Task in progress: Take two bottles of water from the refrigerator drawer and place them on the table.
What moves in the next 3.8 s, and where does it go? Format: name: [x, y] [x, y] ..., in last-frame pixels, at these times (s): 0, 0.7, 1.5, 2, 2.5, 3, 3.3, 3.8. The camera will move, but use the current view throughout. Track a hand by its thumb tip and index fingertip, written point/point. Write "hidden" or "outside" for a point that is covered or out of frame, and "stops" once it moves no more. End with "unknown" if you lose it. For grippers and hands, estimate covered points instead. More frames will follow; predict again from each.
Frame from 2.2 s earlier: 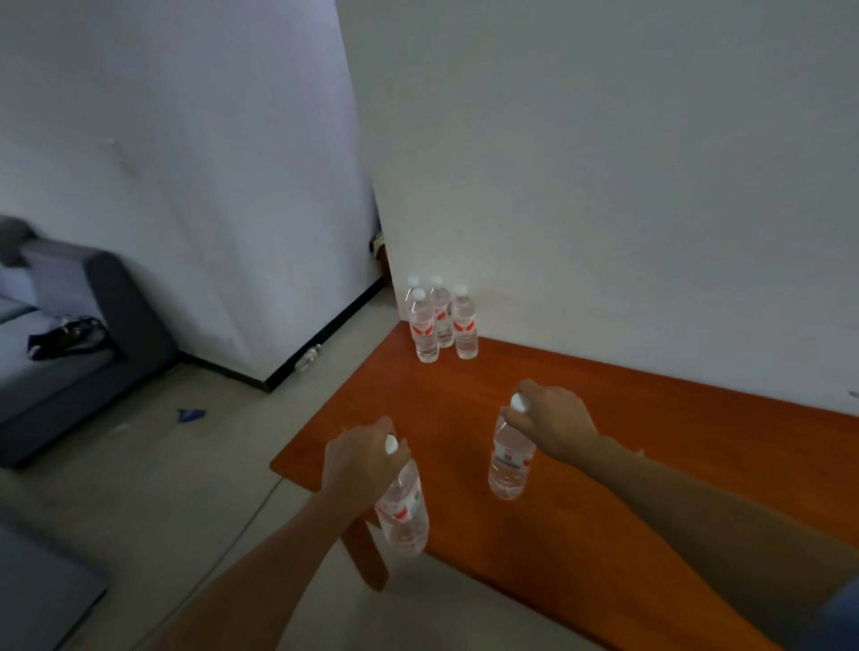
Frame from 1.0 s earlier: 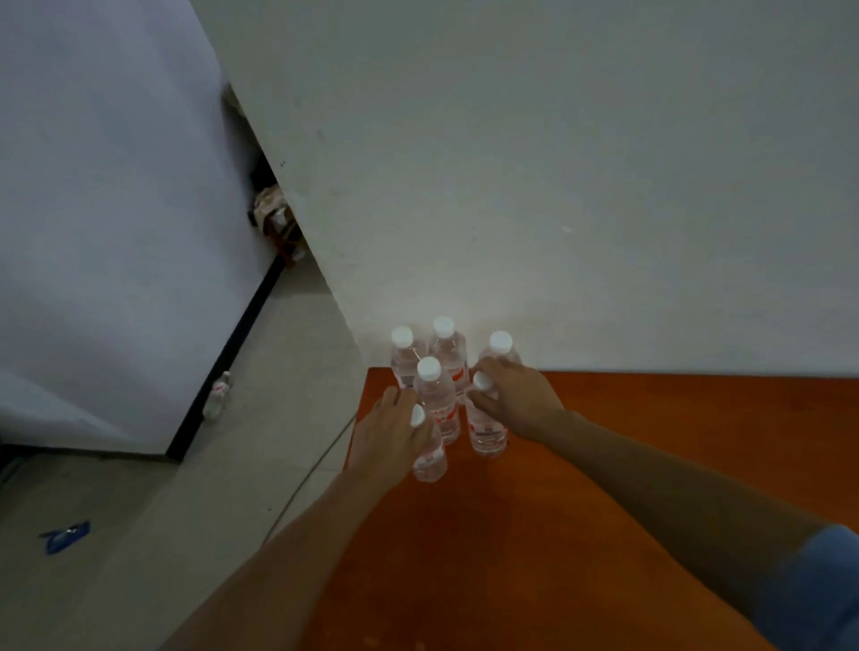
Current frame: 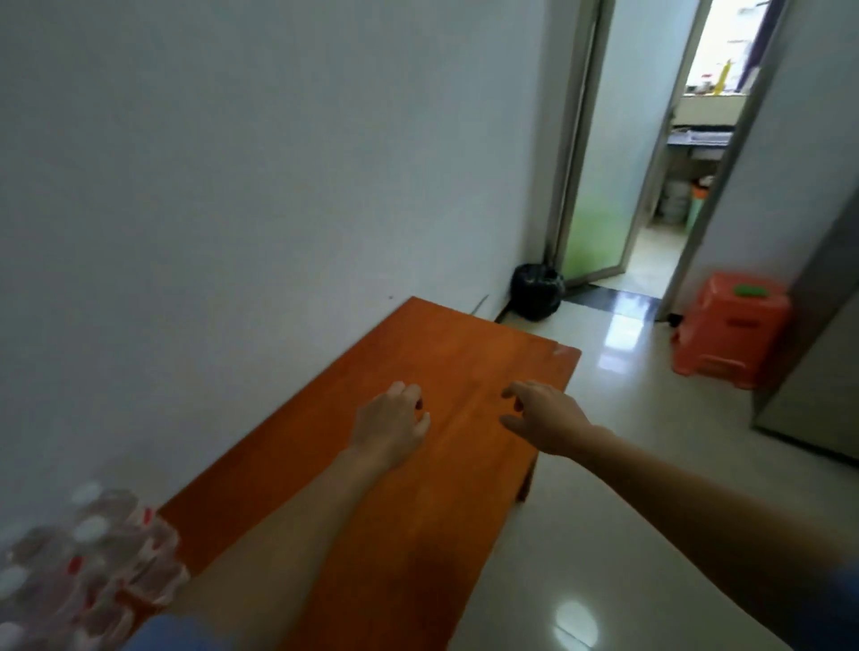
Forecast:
left hand: [429, 405]/[420, 404] [847, 355]/[827, 350] outside outside outside outside outside outside
right hand: [498, 414]/[501, 393] outside outside outside outside outside outside outside

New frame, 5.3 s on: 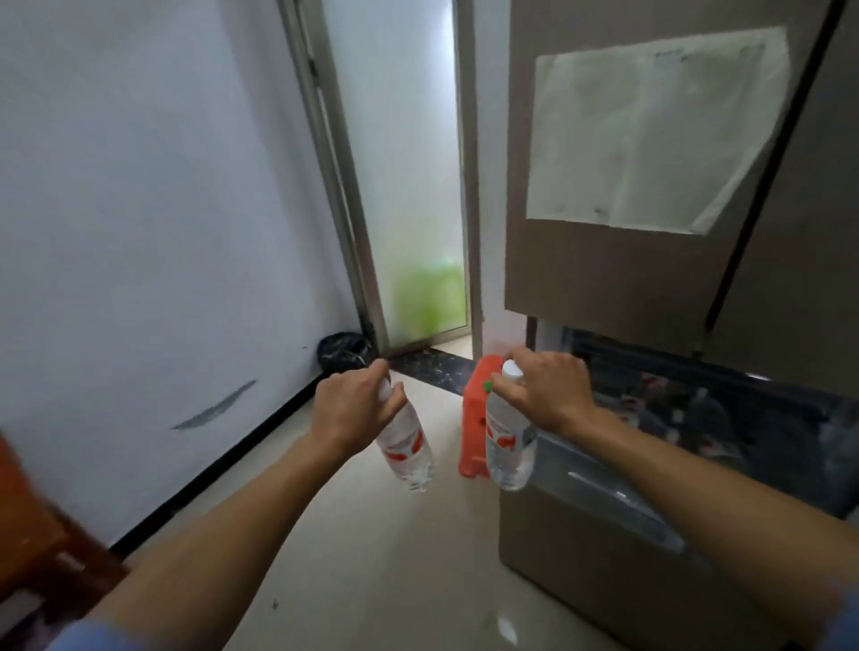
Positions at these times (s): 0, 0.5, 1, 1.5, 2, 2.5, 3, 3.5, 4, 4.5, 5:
clear water bottle with red label: [404, 443] outside outside outside outside outside outside outside hidden hidden hidden
clear water bottle with red label: [510, 432] outside outside outside outside outside outside outside hidden hidden hidden
left hand: [405, 382]/[379, 389] outside outside outside outside outside outside outside outside outside [150, 589]/[159, 577]
right hand: [490, 369]/[509, 365] [22, 574]/[69, 544] outside outside outside outside outside outside outside outside outside

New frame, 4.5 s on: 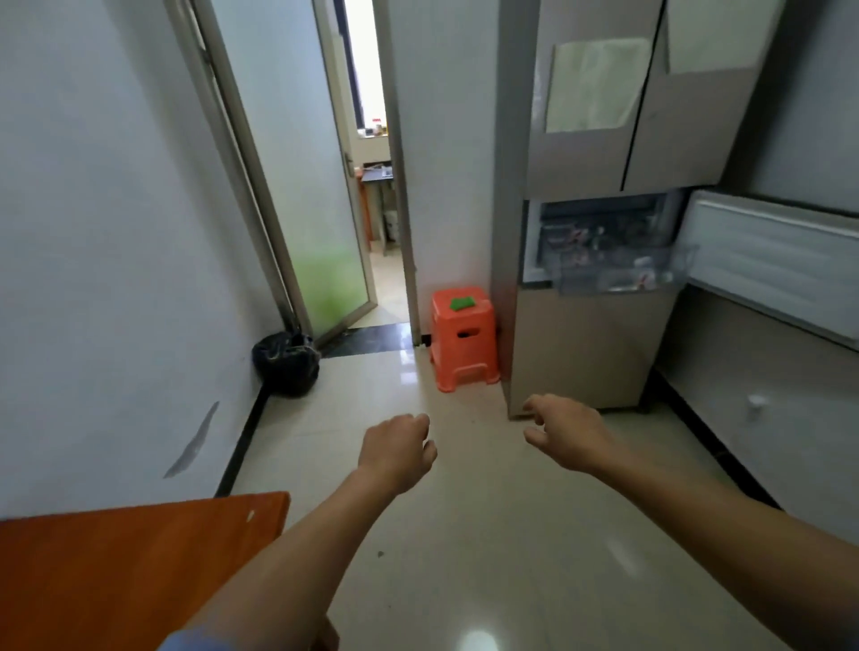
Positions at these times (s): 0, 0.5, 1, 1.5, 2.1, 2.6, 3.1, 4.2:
clear water bottle with red label: hidden [579, 255] [579, 255] [579, 255] [579, 255] [571, 259] [575, 247] [586, 215]
clear water bottle with red label: hidden hidden [621, 252] [621, 252] [624, 250] [628, 263] [633, 244] [628, 205]
left hand: [433, 436]/[421, 435] [542, 317]/[534, 318] [582, 258]/[576, 260] [588, 239]/[583, 241] [589, 247]/[584, 249] [598, 256]/[597, 249] [609, 249]/[604, 241] [583, 188]/[576, 191]
right hand: [521, 429]/[520, 405] [616, 323]/[622, 313] [637, 258]/[640, 251] [631, 231]/[634, 228] [631, 252]/[636, 250] [642, 267]/[642, 264] [637, 244]/[644, 250] [629, 175]/[634, 178]

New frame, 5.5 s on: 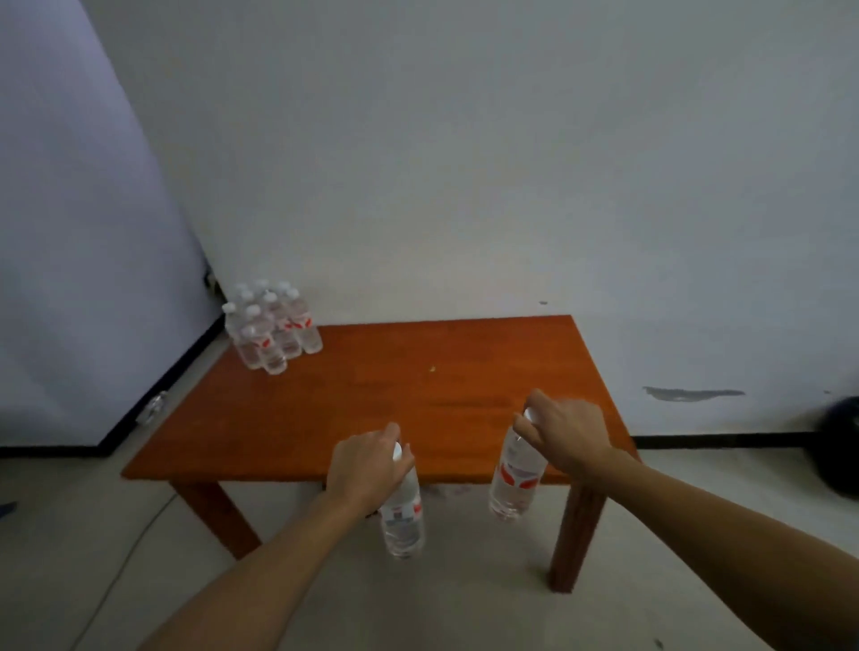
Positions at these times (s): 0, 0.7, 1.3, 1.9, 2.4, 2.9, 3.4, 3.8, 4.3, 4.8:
clear water bottle with red label: [400, 507] [263, 393] [209, 345] [219, 330] [197, 319] hidden hidden hidden hidden hidden
clear water bottle with red label: [518, 470] [327, 345] [254, 312] [253, 307] [242, 292] hidden hidden hidden hidden hidden
left hand: [411, 439]/[398, 448] [264, 355]/[256, 358] [222, 325]/[216, 326] [232, 314]/[234, 308] [252, 304]/[258, 304] [347, 385]/[354, 383] [537, 638]/[545, 617] outside unknown
right hand: [510, 410]/[533, 411] [324, 322]/[341, 321] [263, 304]/[279, 305] [270, 308]/[278, 308] [292, 327]/[312, 321] [368, 452]/[399, 455] outside outside unknown

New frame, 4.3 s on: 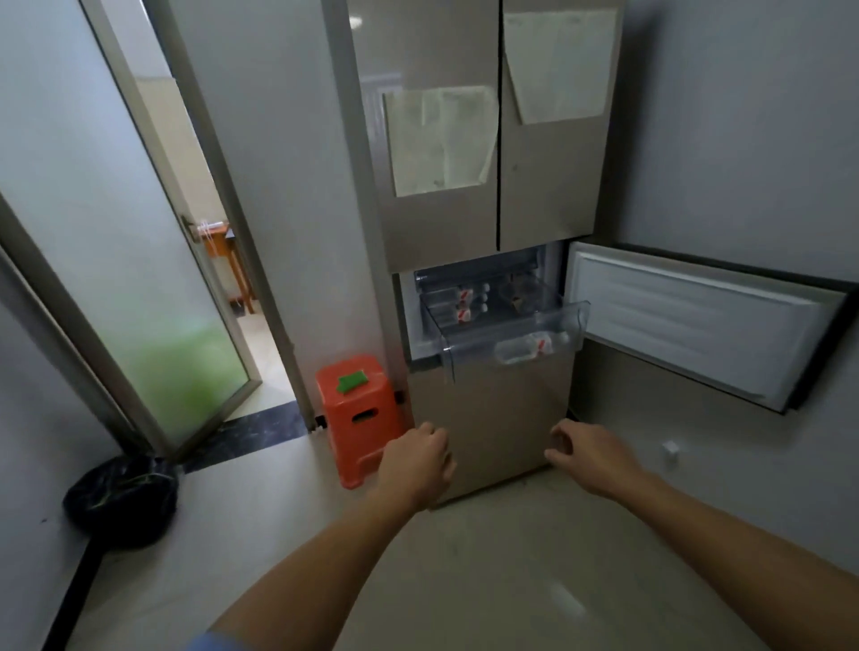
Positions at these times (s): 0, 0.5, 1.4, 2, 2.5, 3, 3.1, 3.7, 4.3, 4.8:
clear water bottle with red label: hidden [522, 294] [522, 294] [519, 292] [514, 281] [493, 297] [487, 297] [477, 310] [480, 310] [480, 298]
clear water bottle with red label: [529, 348] [529, 348] [529, 348] [529, 348] [529, 348] [529, 348] [529, 348] [521, 338] [506, 331] [507, 299]
left hand: [453, 452]/[442, 449] [466, 346]/[458, 346] [494, 313]/[487, 323] [490, 315]/[482, 323] [483, 304]/[479, 313] [456, 284]/[458, 297] [455, 281]/[456, 293] [465, 292]/[458, 297] [470, 294]/[462, 298] [476, 279]/[466, 287]
right hand: [542, 450]/[550, 433] [526, 342]/[532, 335] [527, 293]/[536, 297] [508, 296]/[520, 298] [526, 280]/[527, 290] [521, 291]/[519, 299] [526, 306]/[529, 311] [535, 327]/[526, 327] [521, 310]/[529, 316] [504, 276]/[508, 275]

